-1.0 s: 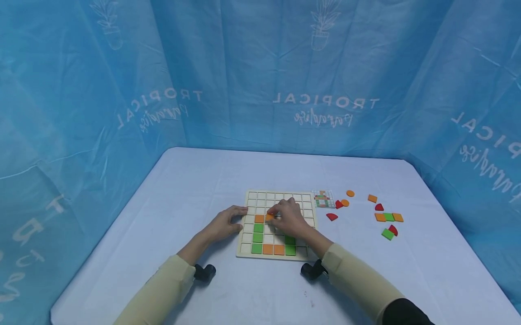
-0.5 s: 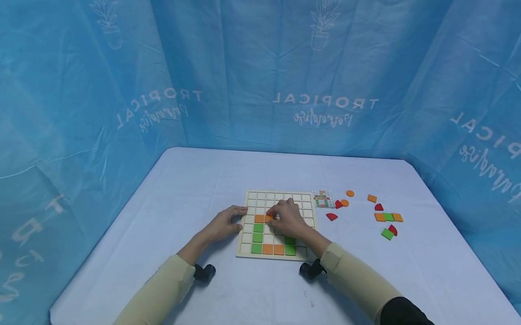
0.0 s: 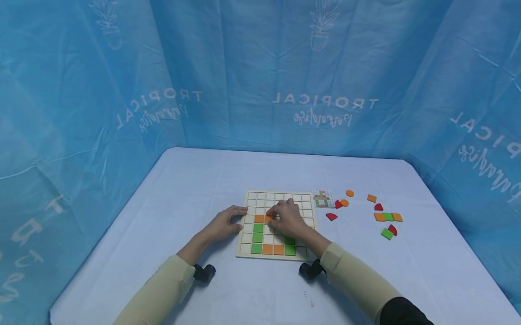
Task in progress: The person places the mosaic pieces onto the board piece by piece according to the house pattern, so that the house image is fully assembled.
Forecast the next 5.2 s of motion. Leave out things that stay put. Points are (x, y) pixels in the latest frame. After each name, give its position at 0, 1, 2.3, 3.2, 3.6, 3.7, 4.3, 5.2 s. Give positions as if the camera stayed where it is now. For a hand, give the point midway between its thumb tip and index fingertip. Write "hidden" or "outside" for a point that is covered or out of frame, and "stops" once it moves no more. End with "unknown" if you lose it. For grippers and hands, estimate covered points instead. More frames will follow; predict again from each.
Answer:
orange square tile: (380, 217) (380, 217) (379, 216) (379, 218) (371, 215) (362, 213) (315, 213) (281, 216)
right hand: (262, 218) (307, 204) (369, 215) (372, 218) (364, 214) (355, 212) (309, 212) (273, 216)

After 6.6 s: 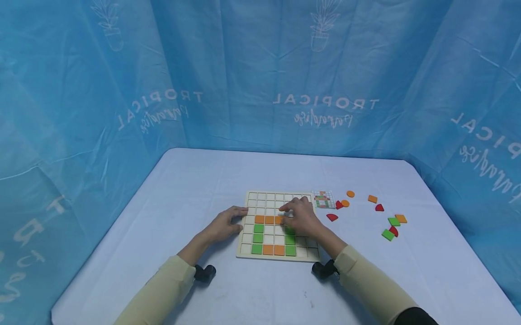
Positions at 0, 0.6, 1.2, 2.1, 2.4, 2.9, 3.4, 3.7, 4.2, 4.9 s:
orange square tile: (401, 218) (401, 218) (400, 218) (400, 218) (399, 219) (399, 219) (378, 213) (355, 213) (316, 216) (290, 219)
right hand: (276, 215) (321, 203) (376, 210) (393, 219) (392, 220) (391, 219) (371, 214) (348, 213) (310, 214) (283, 219)

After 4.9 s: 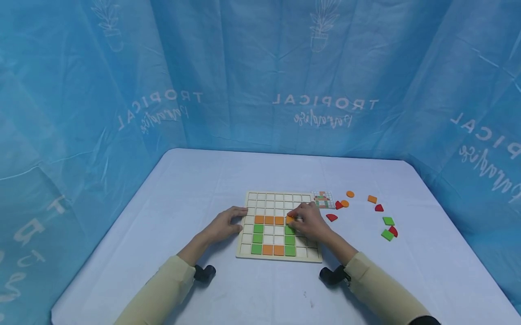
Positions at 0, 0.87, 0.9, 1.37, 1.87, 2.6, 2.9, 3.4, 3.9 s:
red quarter-circle tile: (332, 218) (332, 218) (332, 218) (332, 218) (332, 218) (331, 216) (331, 216) (329, 214) (295, 211)
right hand: (282, 219) (281, 220) (281, 220) (288, 213) (316, 212) (330, 216) (330, 216) (326, 215) (293, 212)

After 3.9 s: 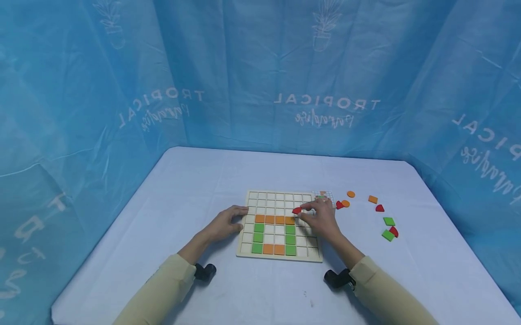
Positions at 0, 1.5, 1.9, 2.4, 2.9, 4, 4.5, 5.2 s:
red quarter-circle tile: (296, 210) (251, 218) stops
red quarter-circle tile: (339, 205) (339, 205) (339, 205) (339, 205) (339, 205) (339, 205) (339, 204) (345, 220)
right hand: (294, 211) (248, 216) (248, 216) (248, 216) (247, 216) (324, 202) (330, 203) (338, 219)

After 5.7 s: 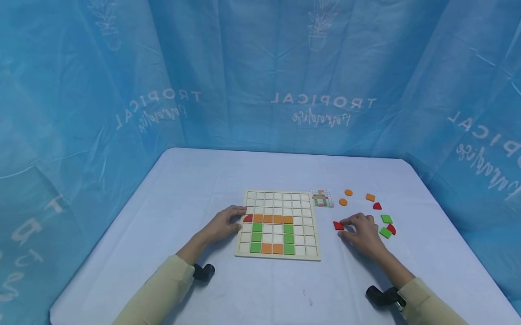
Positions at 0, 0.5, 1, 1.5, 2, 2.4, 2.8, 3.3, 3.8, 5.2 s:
red quarter-circle tile: (338, 226) (337, 224) (329, 218) (304, 216) (297, 218) stops
right hand: (333, 227) (330, 224) (322, 219) (297, 216) (289, 219) (288, 219) (286, 218) (290, 215) (316, 211) (371, 205)

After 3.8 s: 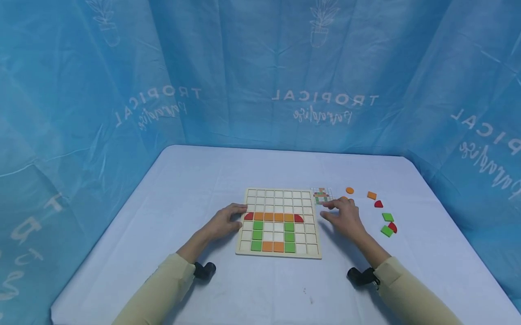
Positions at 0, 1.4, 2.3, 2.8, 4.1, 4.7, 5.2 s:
red quarter-circle tile: (379, 204) (379, 204) (377, 206) (362, 200) (269, 205) (260, 205) (259, 207)
right hand: (317, 209) (372, 204) (373, 207) (357, 201) (265, 205) (256, 204) (256, 207)

